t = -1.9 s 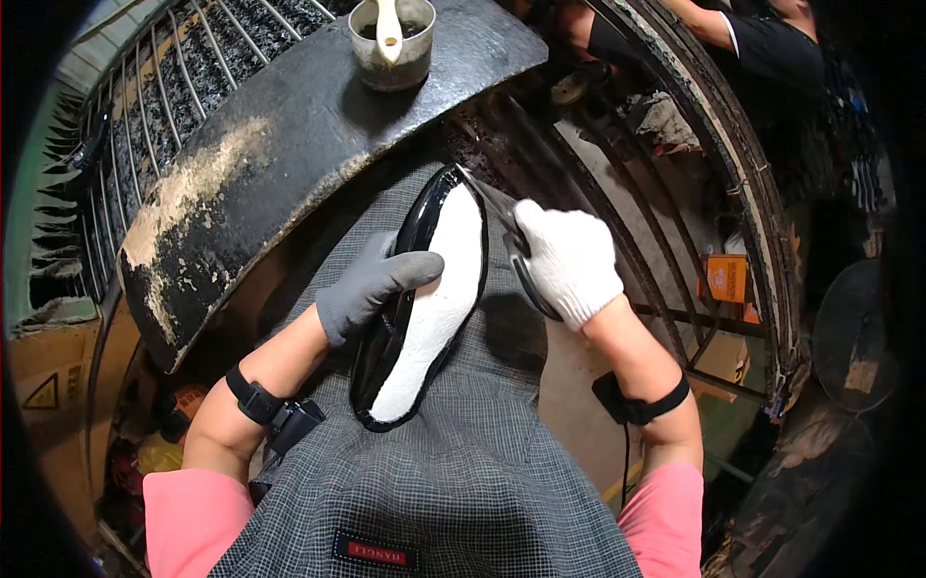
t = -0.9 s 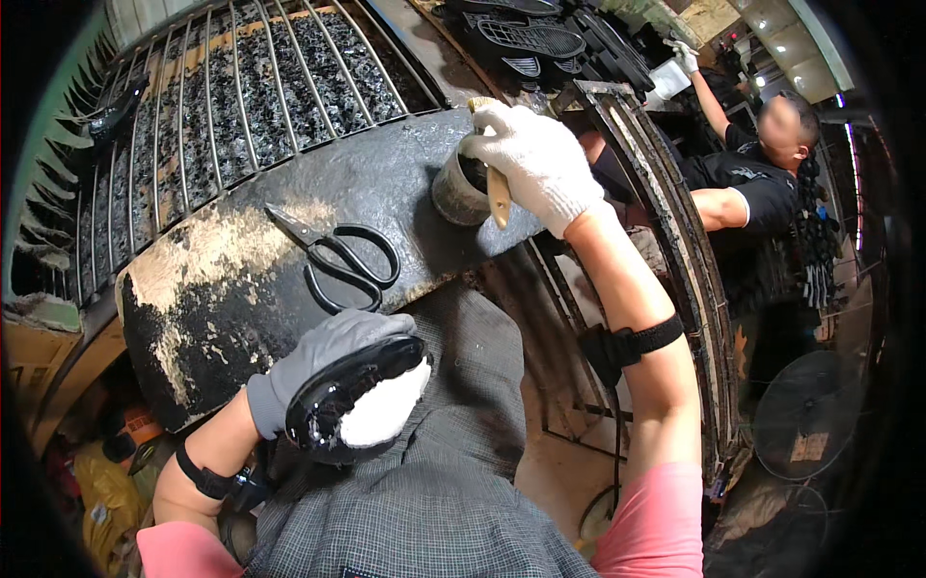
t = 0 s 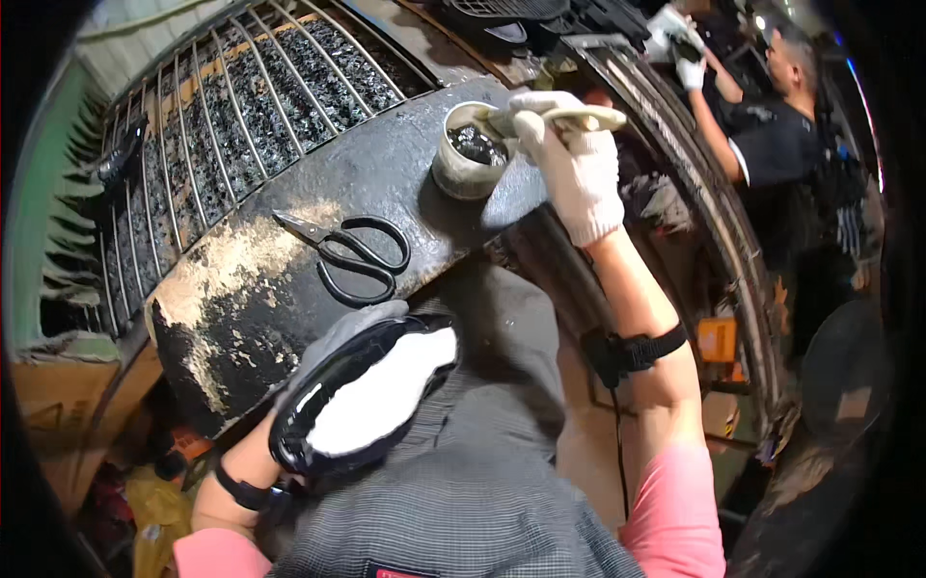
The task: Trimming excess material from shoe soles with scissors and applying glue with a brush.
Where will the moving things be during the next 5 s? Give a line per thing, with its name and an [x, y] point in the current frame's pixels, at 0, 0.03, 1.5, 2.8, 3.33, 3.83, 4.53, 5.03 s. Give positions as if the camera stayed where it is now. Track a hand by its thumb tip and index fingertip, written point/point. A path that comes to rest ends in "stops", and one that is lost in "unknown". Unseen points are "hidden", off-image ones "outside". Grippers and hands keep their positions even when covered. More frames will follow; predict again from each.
glossy black shoe with white insole: [368, 396] [368, 396] [520, 314] [517, 326] [532, 335] [569, 253] hidden hidden
glue brush with pale handle: [550, 120] [558, 136] [677, 383] [640, 350] [653, 351] [757, 261] [763, 250] [500, 131]
left hand: [396, 378]/[409, 345] [394, 383]/[405, 351] [500, 401]/[511, 297] [510, 284]/[526, 275] [528, 279]/[564, 296] [590, 243]/[579, 222] [535, 362]/[556, 335] [185, 161]/[182, 146]
right hand: [543, 114]/[537, 99] [548, 128]/[542, 112] [699, 381]/[684, 374] [613, 355]/[614, 358] [636, 359]/[642, 355] [772, 257]/[768, 246] [763, 255]/[759, 239] [529, 137]/[506, 113]

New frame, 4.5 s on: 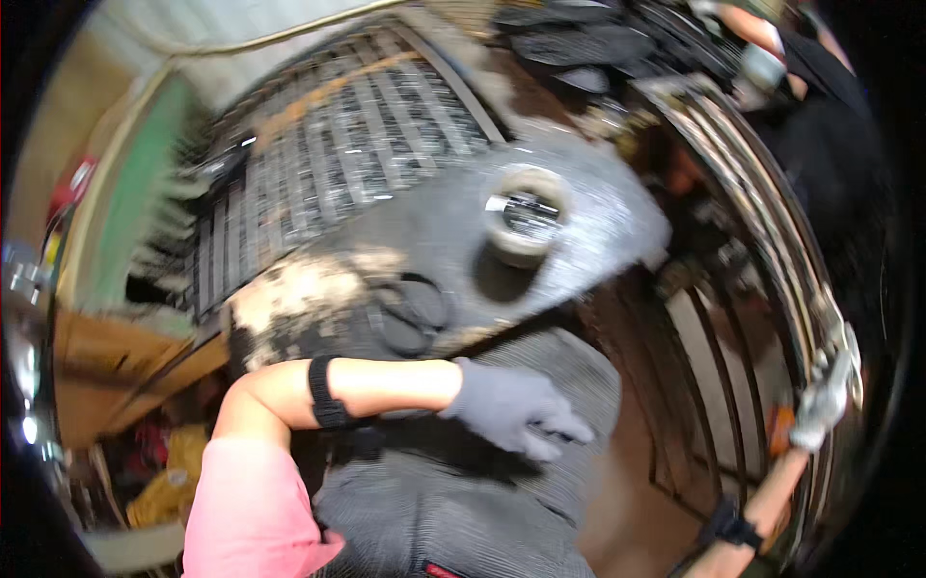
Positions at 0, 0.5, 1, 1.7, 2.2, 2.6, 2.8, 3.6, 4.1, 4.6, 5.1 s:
glossy black shoe with white insole: [223, 165] [223, 165] [247, 154] [225, 211] [357, 412] [468, 437] [491, 450] [422, 416] [417, 414] [421, 418] [430, 413]
black-handled scissors: [401, 306] [401, 306] [405, 292] [393, 287] [500, 377] [592, 381] [604, 385] [494, 462] [469, 484] [472, 493] [478, 477]
glue brush with pale handle: [843, 347] [558, 201] [535, 205] stops
left hand: [555, 447]/[589, 423] [278, 189]/[277, 174] [245, 180]/[231, 147] [239, 239]/[222, 186] [350, 445]/[406, 374] [437, 424]/[517, 414] [458, 434]/[506, 437] [380, 392]/[446, 372] [382, 387]/[458, 372] [395, 374]/[452, 363] [392, 374]/[450, 353]
right hand: [842, 352]/[842, 331] [586, 208]/[561, 180] [426, 331]/[427, 300] [433, 326]/[410, 295] [512, 401]/[507, 360] [610, 388]/[605, 365] [623, 385]/[620, 370] [479, 480]/[492, 468] [483, 496]/[482, 500] [468, 502]/[475, 507] [479, 480]/[484, 476]

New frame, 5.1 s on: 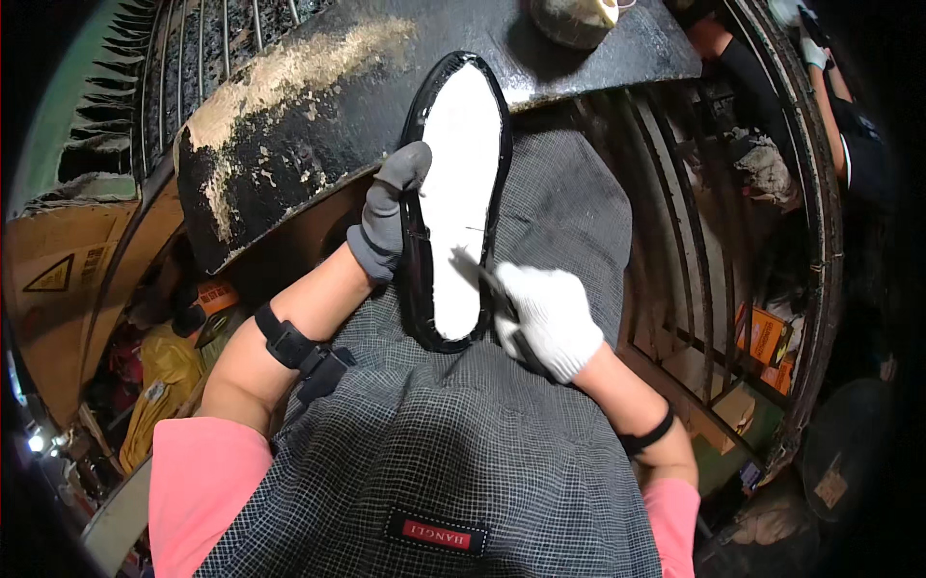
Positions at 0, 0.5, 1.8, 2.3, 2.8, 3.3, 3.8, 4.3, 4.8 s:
glossy black shoe with white insole: [456, 199] [390, 157] [395, 232] [506, 222] [540, 230] [584, 211] [561, 173] [592, 195] [583, 200]
black-handled scissors: [502, 299] [486, 86] [420, 69] stops
glue brush with pale handle: [608, 7] [608, 7] hidden [668, 213] [665, 172] [724, 371] [790, 138] [756, 232] [746, 275]
left hand: [403, 153]/[462, 148] [445, 256]/[454, 179] [447, 204]/[468, 136] [525, 182]/[531, 130] [547, 189]/[571, 155] [586, 190]/[634, 142] [514, 234]/[546, 153] [581, 167]/[598, 148] [564, 122]/[598, 156]
right hand: [506, 302]/[514, 295] [500, 121]/[520, 99] unknown

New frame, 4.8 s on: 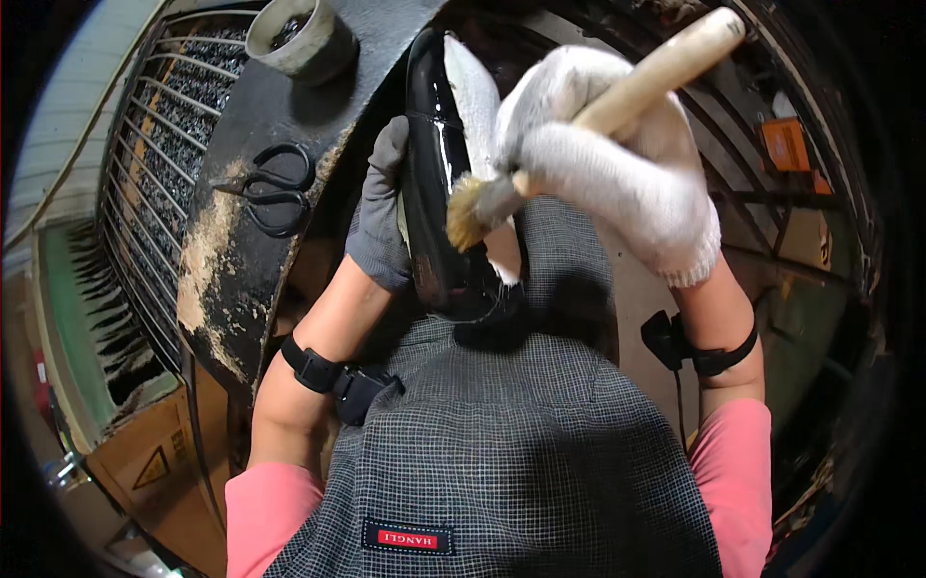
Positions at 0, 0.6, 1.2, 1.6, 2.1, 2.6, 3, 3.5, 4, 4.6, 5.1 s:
glossy black shoe with white insole: [456, 173] [480, 162] outside hidden hidden hidden hidden hidden hidden hidden hidden
glue brush with pale handle: [590, 133] [668, 35] [786, 25] [790, 30] outside [276, 15] stops
left hand: [375, 134]/[443, 123] [416, 109]/[493, 112] [549, 6]/outside [493, 155]/[494, 129] [370, 280]/[373, 263] [346, 294]/[352, 280] [366, 331]/[375, 326] [344, 317]/[351, 317] [334, 324]/[341, 324] [331, 328]/[337, 329] [326, 330]/[332, 330]
right hand: [537, 168]/[549, 165] outside/[657, 2] [773, 19]/outside [797, 23]/[785, 14] outside [344, 5]/[295, 8] [533, 216]/[520, 199] [561, 227]/[554, 206] [557, 226]/[548, 205] stops

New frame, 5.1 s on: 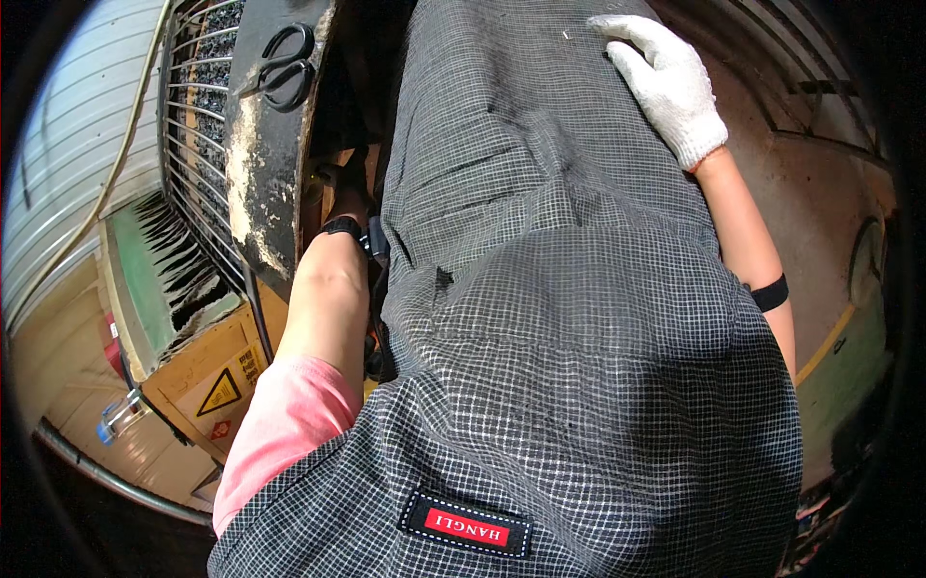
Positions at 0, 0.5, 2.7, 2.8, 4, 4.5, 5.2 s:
glossy black shoe with white insole: hidden hidden hidden hidden hidden [199, 238] [288, 117]
black-handled scissors: [278, 72] [278, 72] [278, 72] [278, 72] [268, 71] [262, 82] outside
left hand: [398, 229]/[407, 231] [399, 227]/[407, 228] [410, 258]/[406, 263] [407, 258]/[405, 260] [236, 254]/[225, 257] [210, 220]/[193, 217] [238, 56]/[289, 4]
right hand: [612, 45]/[595, 25] [610, 45]/[594, 25] [306, 38]/[262, 41] [299, 48]/[259, 49] [299, 52]/[270, 57] [287, 62]/[266, 65] [426, 2]/outside

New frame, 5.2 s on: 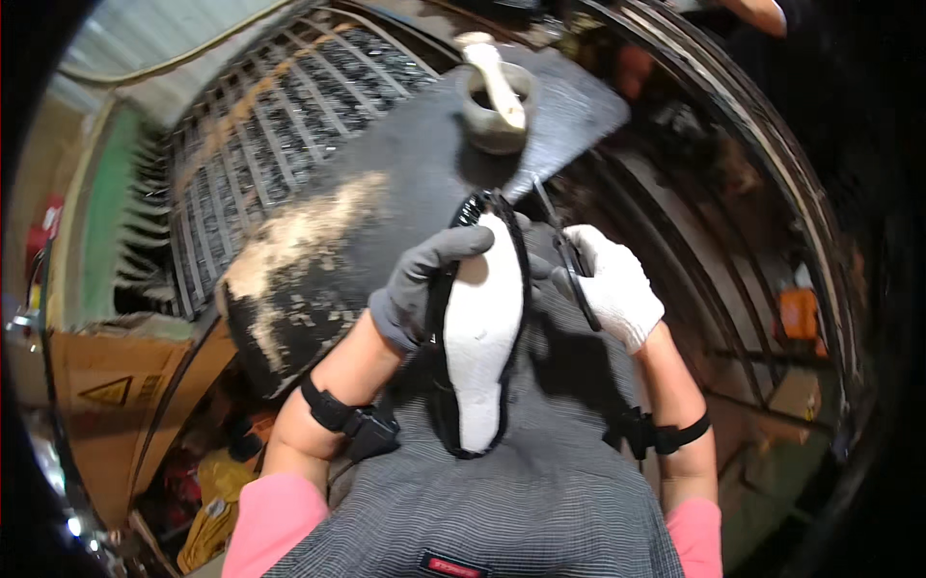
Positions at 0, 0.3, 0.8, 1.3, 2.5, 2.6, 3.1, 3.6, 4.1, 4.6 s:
glossy black shoe with white insole: [477, 321] [542, 324] [546, 338] [462, 323] [362, 271] [399, 318] [434, 321] [439, 331] [419, 347] [543, 315]
black-handled scissors: [567, 253] [612, 258] [618, 278] [539, 359] [551, 255] [489, 216] [410, 208] stops
glue brush with pale handle: [492, 78] [492, 78] [492, 78] [492, 78] [492, 78] [492, 78] [512, 82] [544, 47] [591, 90] [647, 262]
left hand: [480, 232]/[534, 232] [572, 236]/[597, 246] [580, 246]/[602, 262] [422, 268]/[473, 261] [388, 318]/[380, 274] [464, 349]/[452, 282] [461, 287]/[471, 249] [461, 304]/[464, 242] [453, 309]/[453, 264] [539, 278]/[548, 243]
right hand: [559, 268]/[562, 238] [619, 282]/[620, 244] [621, 287]/[631, 278] [528, 382]/[535, 367] [542, 278]/[550, 248] [499, 240]/[508, 212] [516, 74]/[494, 73] [530, 51]/[537, 53] [572, 90]/[565, 76] [647, 246]/[637, 246]

